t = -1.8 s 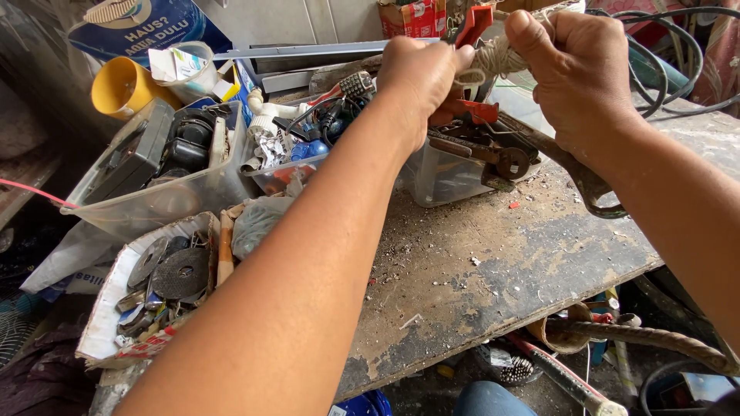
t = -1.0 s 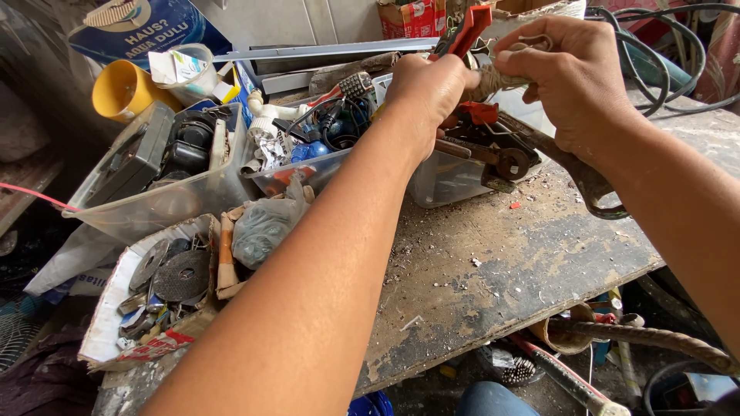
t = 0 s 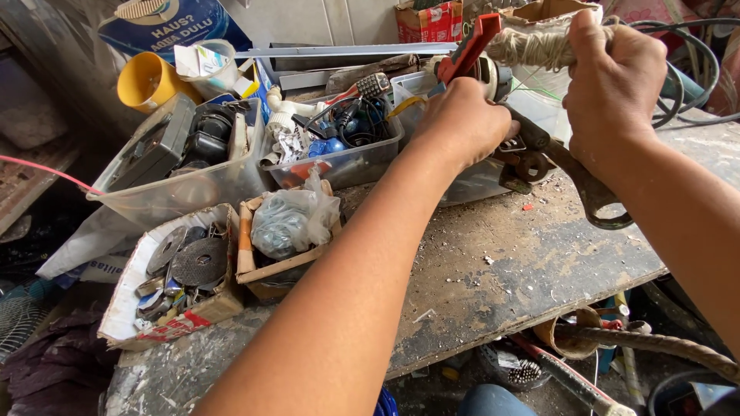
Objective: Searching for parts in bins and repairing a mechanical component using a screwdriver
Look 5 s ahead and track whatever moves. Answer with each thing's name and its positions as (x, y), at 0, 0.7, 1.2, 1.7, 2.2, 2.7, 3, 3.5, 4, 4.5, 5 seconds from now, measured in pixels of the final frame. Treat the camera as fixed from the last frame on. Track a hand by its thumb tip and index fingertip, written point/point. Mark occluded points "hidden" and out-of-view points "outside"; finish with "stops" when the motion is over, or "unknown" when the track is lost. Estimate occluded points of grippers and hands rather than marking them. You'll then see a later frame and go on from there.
bundle of beige twine: (539, 49) (549, 76) (534, 102) (520, 128) stops
black-handled screwdriver: hidden hidden hidden (534, 95) (529, 97) (539, 51) (522, 51) (512, 60) (512, 68) (505, 77) (522, 81)
red-handled tool: (472, 47) (450, 47) stops
left hand: (499, 127)/(497, 114) (520, 129)/(495, 132) (514, 126)/(501, 125) (520, 126)/(498, 126) (520, 125)/(497, 124) (450, 67)/(465, 83) (448, 60)/(459, 82) (443, 58)/(455, 84) (490, 125)/(490, 117) (487, 124)/(490, 121) (483, 126)/(488, 120)
right hand: (581, 14)/(588, 72) (554, 62)/(557, 67) (493, 107)/(490, 115) (539, 80)/(512, 89) (530, 80)/(522, 77) (581, 13)/(582, 4) (568, 13)/(572, 7) (535, 40)/(538, 36) (531, 34)/(542, 32) (516, 52)/(521, 45) (529, 44)/(541, 38)

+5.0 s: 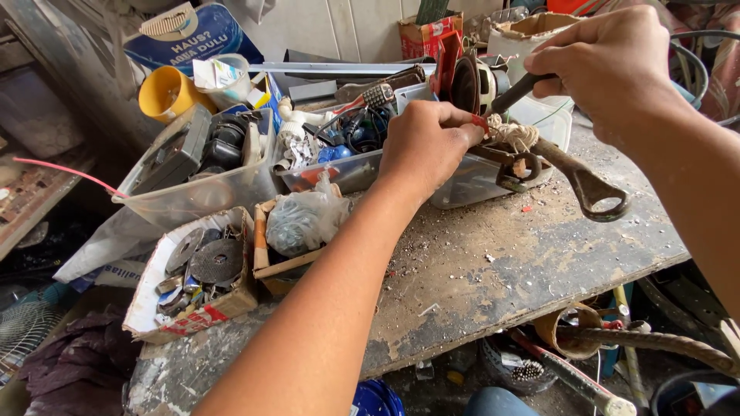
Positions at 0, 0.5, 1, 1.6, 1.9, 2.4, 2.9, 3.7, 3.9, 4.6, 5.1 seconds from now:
black-handled screwdriver: (515, 92) (519, 83) (518, 59) (521, 74) (539, 66) (512, 60) (340, 124) (327, 138) (328, 142) (315, 172) (356, 155)
left hand: (478, 134)/(483, 128) (481, 129)/(482, 126) (485, 132)/(481, 133) (485, 131)/(485, 129) (483, 131)/(483, 128) (402, 109)/(404, 110) (293, 143)/(296, 145) (267, 163)/(273, 154) (284, 159)/(287, 154) (276, 150)/(274, 157) (330, 150)/(323, 140)
right hand: (520, 59)/(530, 53) (550, 33)/(562, 55) outside (557, 29)/(566, 32) (605, 23)/(633, 36) (603, 25)/(594, 14) (365, 111)/(368, 94) (361, 137)/(359, 111) (358, 143)/(355, 117) (331, 189)/(325, 174) (365, 162)/(360, 149)

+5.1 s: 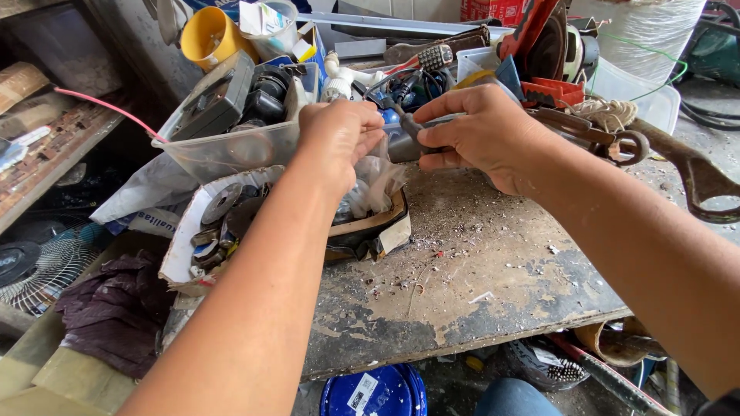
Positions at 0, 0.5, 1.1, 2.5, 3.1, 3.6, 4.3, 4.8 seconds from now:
black-handled screwdriver: (410, 125) (412, 78) (400, 103) stops
clear bin with wrenches and speaker: (578, 118) (578, 118) (578, 118) (578, 118) (561, 136) (560, 133) (549, 116) (517, 106)
clear bin with cables and pipe fittings: (399, 113) (399, 113) (380, 110) (391, 113) (385, 116) stops
left hand: (381, 117)/(373, 105) (391, 153)/(392, 161) (385, 148)/(398, 146) (385, 149)/(402, 152) (519, 123)/(524, 132) (562, 173)/(536, 155) (494, 106)/(514, 115) (484, 100)/(486, 98)
right hand: (421, 134)/(415, 119) (407, 92)/(407, 85) (396, 146)/(411, 133) (413, 144)/(413, 105) (605, 56)/(595, 22) (625, 89)/(635, 55) (666, 77)/(660, 92) (619, 75)/(622, 82)

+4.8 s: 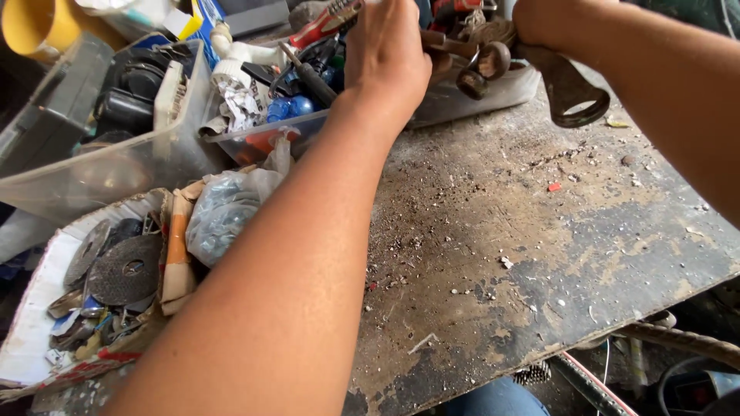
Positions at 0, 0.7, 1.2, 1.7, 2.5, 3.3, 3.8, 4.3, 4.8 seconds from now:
clear bin with wrenches and speaker: (462, 69) (451, 66) (447, 69) (452, 63) (455, 39) (451, 46) (453, 40) stops
left hand: (419, 69)/(420, 67) (412, 65)/(408, 53) (417, 79)/(412, 60) (409, 84)/(409, 79) (493, 55)/(502, 76) (519, 49)/(511, 71) (494, 55)/(498, 72) (497, 54)/(501, 69) (493, 56)/(496, 75)
right hand: (570, 23)/(573, 31) (521, 44)/(523, 24) (528, 30)/(506, 23) (537, 25)/(511, 16) outside/(553, 27) unknown

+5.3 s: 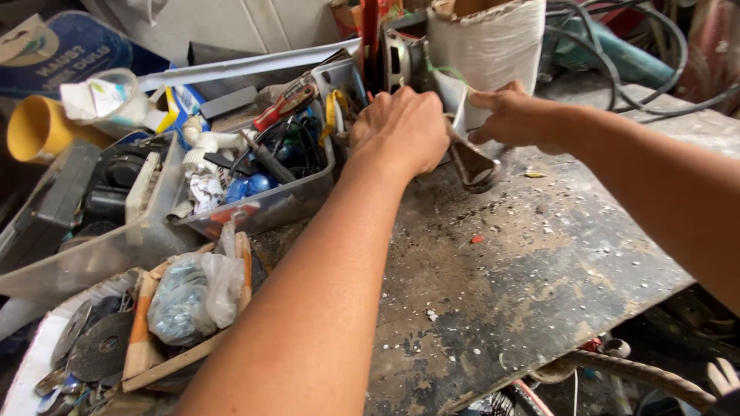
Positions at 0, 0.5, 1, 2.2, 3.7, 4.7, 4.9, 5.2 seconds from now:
clear bin with wrenches and speaker: (391, 113) (385, 112) (392, 119) (383, 133) (381, 135) (381, 138) (380, 137) (374, 138)
left hand: (428, 124)/(426, 139) (406, 131)/(424, 142) (420, 139)/(375, 106) (330, 208)/(298, 160) (294, 229)/(246, 168) (283, 236)/(248, 168) (278, 240)/(254, 171) (208, 206)/(193, 181)
right hand: (473, 140)/(466, 95) (463, 121)/(455, 118) (458, 102)/(451, 100) (432, 119)/(452, 115) (455, 108)/(481, 112) (468, 116)/(482, 112) (471, 120)/(482, 110) (447, 90)/(471, 88)

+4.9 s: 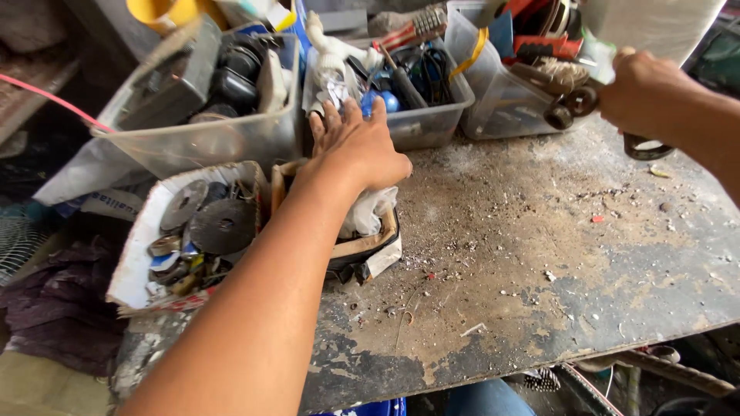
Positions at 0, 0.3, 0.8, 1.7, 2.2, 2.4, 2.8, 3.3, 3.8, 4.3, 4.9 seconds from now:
clear bin with black devices: (202, 106) (202, 106) (210, 99) (208, 100) (203, 105) (209, 102) (211, 103) (214, 103) stops
left hand: (393, 167)/(377, 94) (341, 114)/(327, 86) (287, 117)/(252, 98) (243, 125)/(238, 122) (297, 103)/(287, 110) (290, 114)/(282, 115) (306, 106)/(293, 111) (310, 106)/(294, 106) (289, 155)/(239, 103) (288, 161)/(243, 102) (285, 161)/(245, 101)
right hand: (603, 100)/(613, 93) (596, 61)/(620, 65) (381, 148)/(388, 115) (401, 169)/(388, 114) (388, 171)/(387, 115) (410, 158)/(399, 121) (401, 166)/(394, 121) (409, 175)/(401, 122) (412, 174)/(406, 117) (389, 116)/(407, 121) (391, 116)/(396, 109)

